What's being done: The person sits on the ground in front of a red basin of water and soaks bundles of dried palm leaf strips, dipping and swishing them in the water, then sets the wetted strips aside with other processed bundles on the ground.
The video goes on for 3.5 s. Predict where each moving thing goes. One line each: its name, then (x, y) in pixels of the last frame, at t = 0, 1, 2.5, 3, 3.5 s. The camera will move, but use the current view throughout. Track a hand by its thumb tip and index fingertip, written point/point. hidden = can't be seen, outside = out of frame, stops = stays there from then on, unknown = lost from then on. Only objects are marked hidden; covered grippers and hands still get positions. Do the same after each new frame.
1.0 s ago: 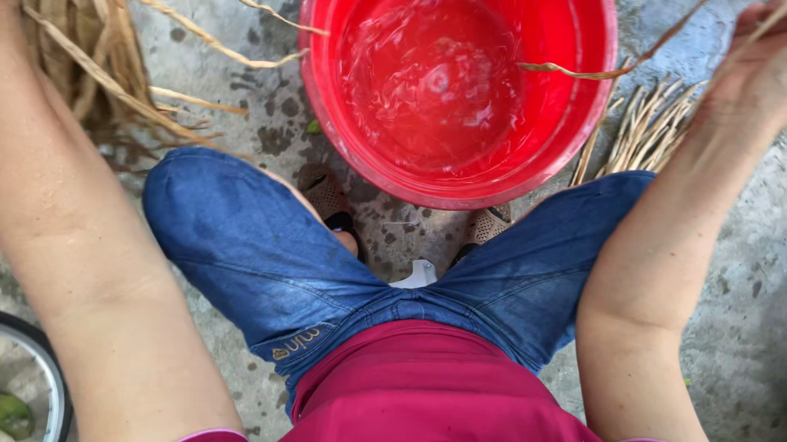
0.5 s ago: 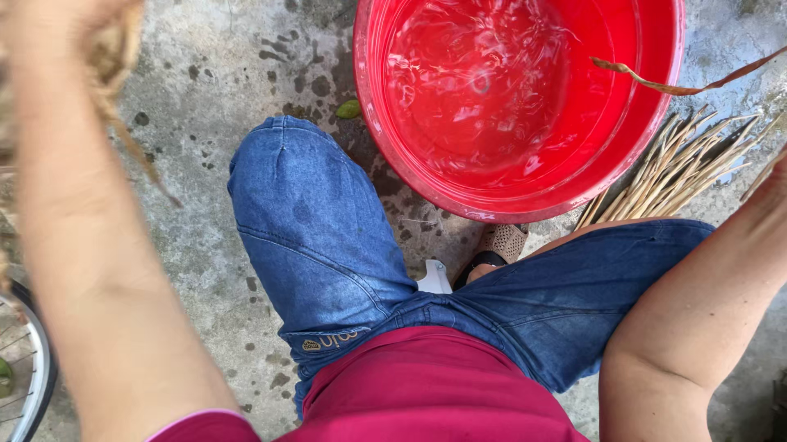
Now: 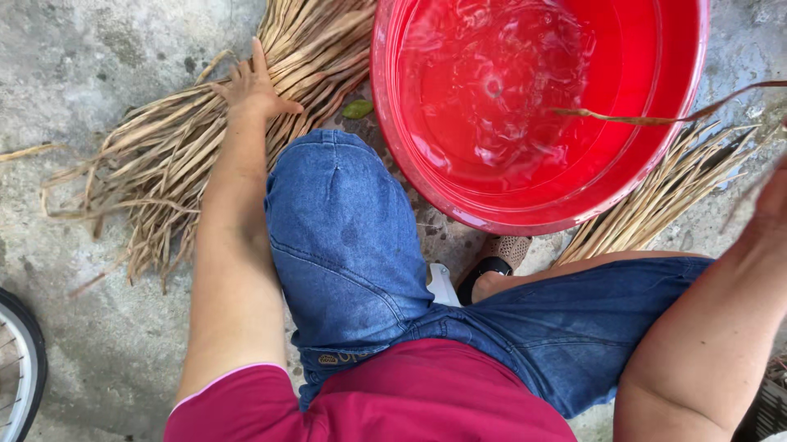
large bundle of dried palm strips: (246, 117) (281, 99) stops
single curled dried palm strip: (689, 118) outside hidden hidden hidden
small bunch of dried palm strips: hidden hidden (294, 83) (533, 111) (501, 103)
left hand: (304, 111)/(252, 34) (259, 8)/outside (414, 106)/(412, 99) (521, 70)/(517, 50) (501, 140)/(493, 133)
right hand: outside/(785, 112) (393, 190)/(388, 170) (429, 157)/(479, 89) (530, 110)/(564, 106) (490, 123)/(487, 132)

